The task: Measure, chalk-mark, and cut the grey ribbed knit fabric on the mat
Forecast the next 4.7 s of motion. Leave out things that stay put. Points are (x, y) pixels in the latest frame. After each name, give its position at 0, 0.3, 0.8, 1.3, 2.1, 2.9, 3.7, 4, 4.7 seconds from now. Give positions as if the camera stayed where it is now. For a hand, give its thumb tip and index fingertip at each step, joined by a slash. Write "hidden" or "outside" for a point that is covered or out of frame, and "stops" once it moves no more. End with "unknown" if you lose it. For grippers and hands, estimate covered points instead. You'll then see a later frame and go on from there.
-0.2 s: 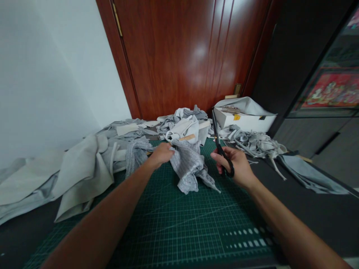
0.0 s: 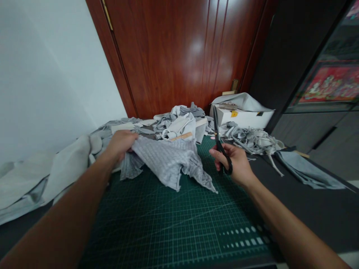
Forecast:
black tailor scissors: (219, 143) (218, 144) (220, 144) (227, 141) (215, 146) (216, 146) (187, 162) (187, 160) (183, 163)
grey ribbed knit fabric piece: (170, 158) (154, 168) (162, 174) (176, 170) (171, 169) (180, 168) (156, 127) (162, 118) (163, 131)
left hand: (142, 131)/(140, 135) (132, 145)/(133, 137) (185, 162)/(183, 159) (185, 151)/(174, 146) (156, 181)/(144, 187) (187, 175)/(191, 164) (153, 119)/(147, 106) (171, 114)/(166, 105) (163, 116)/(166, 113)
right hand: (207, 151)/(213, 153) (206, 151)/(212, 152) (209, 150)/(214, 153) (214, 147)/(219, 149) (203, 154)/(209, 155) (204, 156)/(210, 155) (182, 187)/(187, 180) (181, 190)/(185, 177) (180, 195)/(183, 180)

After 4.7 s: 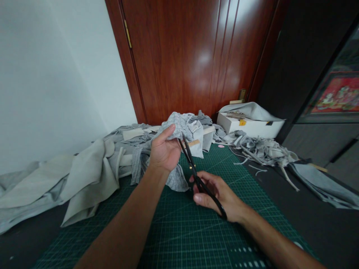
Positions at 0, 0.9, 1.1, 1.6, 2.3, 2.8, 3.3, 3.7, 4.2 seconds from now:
left hand: (176, 124)/(178, 121) (186, 135)/(180, 133) (180, 134)/(175, 133) (185, 142)/(184, 130) (189, 144)/(184, 141) (188, 144)/(187, 134) (187, 144)/(185, 132) stops
right hand: (191, 203)/(193, 187) (190, 201)/(193, 185) (189, 204)/(192, 189) (192, 195)/(191, 186) (186, 193)/(192, 185) (186, 194)/(191, 186) (185, 193)/(191, 188) stops

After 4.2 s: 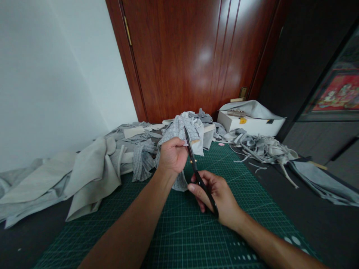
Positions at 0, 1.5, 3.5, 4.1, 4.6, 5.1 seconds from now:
grey ribbed knit fabric piece: (178, 136) (180, 138) (184, 140) stops
left hand: (186, 141)/(184, 128) (186, 149)/(187, 138) (191, 147)/(196, 131) (192, 147)/(196, 133) stops
right hand: (185, 186)/(192, 185) (187, 191)/(192, 186) (193, 179)/(193, 182) stops

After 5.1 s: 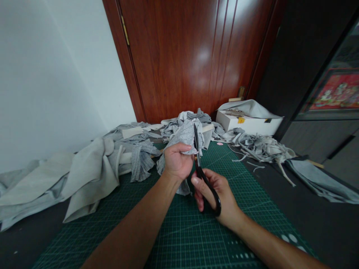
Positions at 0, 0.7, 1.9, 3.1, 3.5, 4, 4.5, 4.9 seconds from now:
black tailor scissors: (198, 164) (197, 164) (193, 166) (188, 173) (190, 171) (195, 166) (196, 165) (200, 162)
grey ribbed knit fabric piece: (182, 140) hidden (185, 146) (164, 130) (172, 132) (179, 135) (177, 133) (181, 134)
right hand: (190, 177)/(193, 184) (189, 180)/(193, 183) (186, 190)/(193, 187) (187, 204)/(190, 195) (190, 202)/(188, 192) (195, 192)/(191, 185) (196, 188)/(192, 183) (198, 184)/(194, 180)

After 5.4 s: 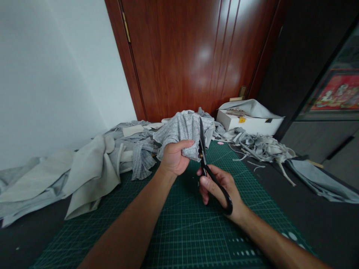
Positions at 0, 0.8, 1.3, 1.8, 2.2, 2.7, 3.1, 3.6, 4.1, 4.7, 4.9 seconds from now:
black tailor scissors: (203, 160) (202, 159) (202, 159) (201, 159) (195, 163) (195, 164) (196, 165) (196, 165) (199, 164) stops
grey ribbed knit fabric piece: (181, 132) (180, 131) (179, 131) (180, 135) (175, 136) (171, 130) (170, 128) (177, 128) (180, 131) (183, 136) (182, 136)
left hand: (196, 141)/(194, 122) (196, 141)/(192, 121) (196, 142)/(194, 123) (192, 139)/(188, 120) (180, 126)/(178, 124) (183, 134)/(176, 130) (180, 134)/(175, 120) (180, 135)/(180, 115) (179, 140)/(182, 120) (178, 145)/(183, 121) (178, 147)/(185, 126)
right hand: (198, 177)/(199, 178) (193, 179)/(198, 177) (192, 180)/(198, 178) (191, 181)/(198, 178) (188, 186)/(194, 184) (188, 193)/(195, 185) (189, 194)/(196, 184) (189, 193)/(195, 184) (192, 193)/(197, 182) stops

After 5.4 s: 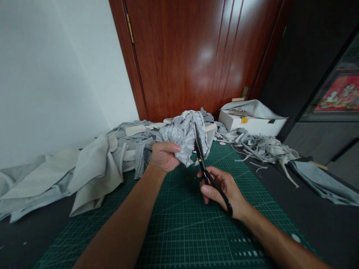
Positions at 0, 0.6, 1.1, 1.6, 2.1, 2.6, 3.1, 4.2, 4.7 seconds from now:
black tailor scissors: (202, 163) (201, 162) (201, 162) (203, 161) (199, 164) (193, 167) (196, 167) (200, 164) (198, 165)
grey ribbed knit fabric piece: (184, 135) (183, 135) (185, 136) (192, 143) (178, 137) (175, 138) (177, 132) stops
left hand: (181, 148)/(189, 127) (181, 147)/(189, 124) (177, 132)/(184, 119) (188, 140)/(190, 128) (181, 136)/(179, 116) (177, 124)/(177, 120) (186, 136)/(180, 117) (194, 139)/(187, 122) (193, 139)/(186, 118)
right hand: (196, 193)/(200, 181) (196, 185)/(199, 181) (194, 185)/(199, 182) (194, 183)/(200, 179) (192, 186)/(198, 183) (187, 195)/(195, 188) (190, 196)/(196, 187) (193, 191)/(199, 183) (192, 191)/(197, 183)

